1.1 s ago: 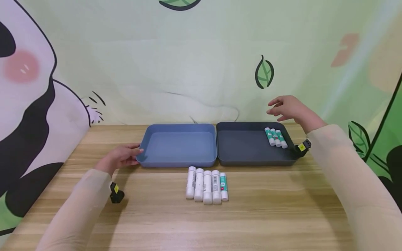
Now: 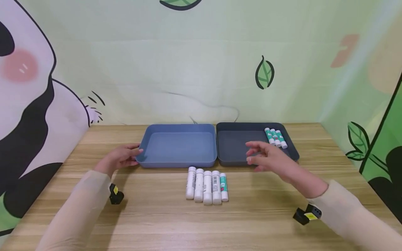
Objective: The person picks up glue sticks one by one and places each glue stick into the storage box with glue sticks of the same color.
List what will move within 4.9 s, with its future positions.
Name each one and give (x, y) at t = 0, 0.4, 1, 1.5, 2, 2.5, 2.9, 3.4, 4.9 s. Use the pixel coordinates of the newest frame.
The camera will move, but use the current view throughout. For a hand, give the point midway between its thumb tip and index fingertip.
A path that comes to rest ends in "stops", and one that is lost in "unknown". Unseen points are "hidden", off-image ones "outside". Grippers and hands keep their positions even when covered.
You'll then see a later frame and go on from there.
green and white glue stick: (224, 187) (224, 187) (224, 187) (224, 187) (225, 187) (226, 187) (229, 179) (238, 154) hidden
right hand: (240, 149) (231, 168) (221, 176) (220, 177) (219, 177) (220, 177) (224, 169) (232, 146) unknown

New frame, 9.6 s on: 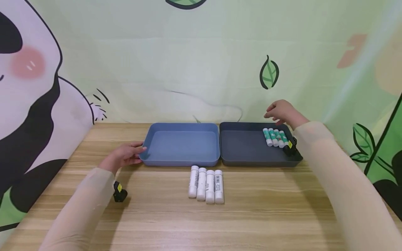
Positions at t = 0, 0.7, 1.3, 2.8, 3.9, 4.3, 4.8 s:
right hand: (258, 115) (253, 113) (248, 127) (224, 176) (219, 174) (216, 174) (214, 175)

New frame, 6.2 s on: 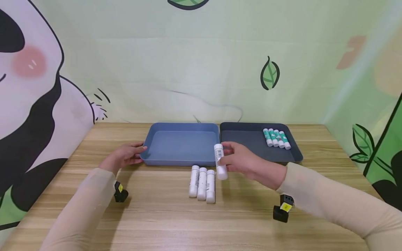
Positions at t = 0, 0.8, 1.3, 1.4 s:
white glue stick with barcode: (220, 162) (219, 117) (217, 104) hidden
right hand: (216, 150) (215, 111) (213, 101) unknown

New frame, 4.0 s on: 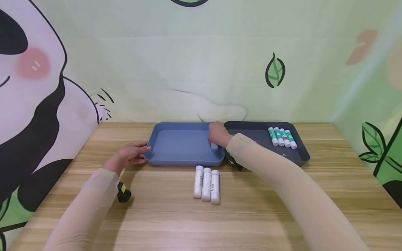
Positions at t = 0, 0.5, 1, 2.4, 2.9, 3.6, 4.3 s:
right hand: (209, 136) (212, 130) (211, 115) (222, 162) (217, 174) (212, 175) (214, 171)

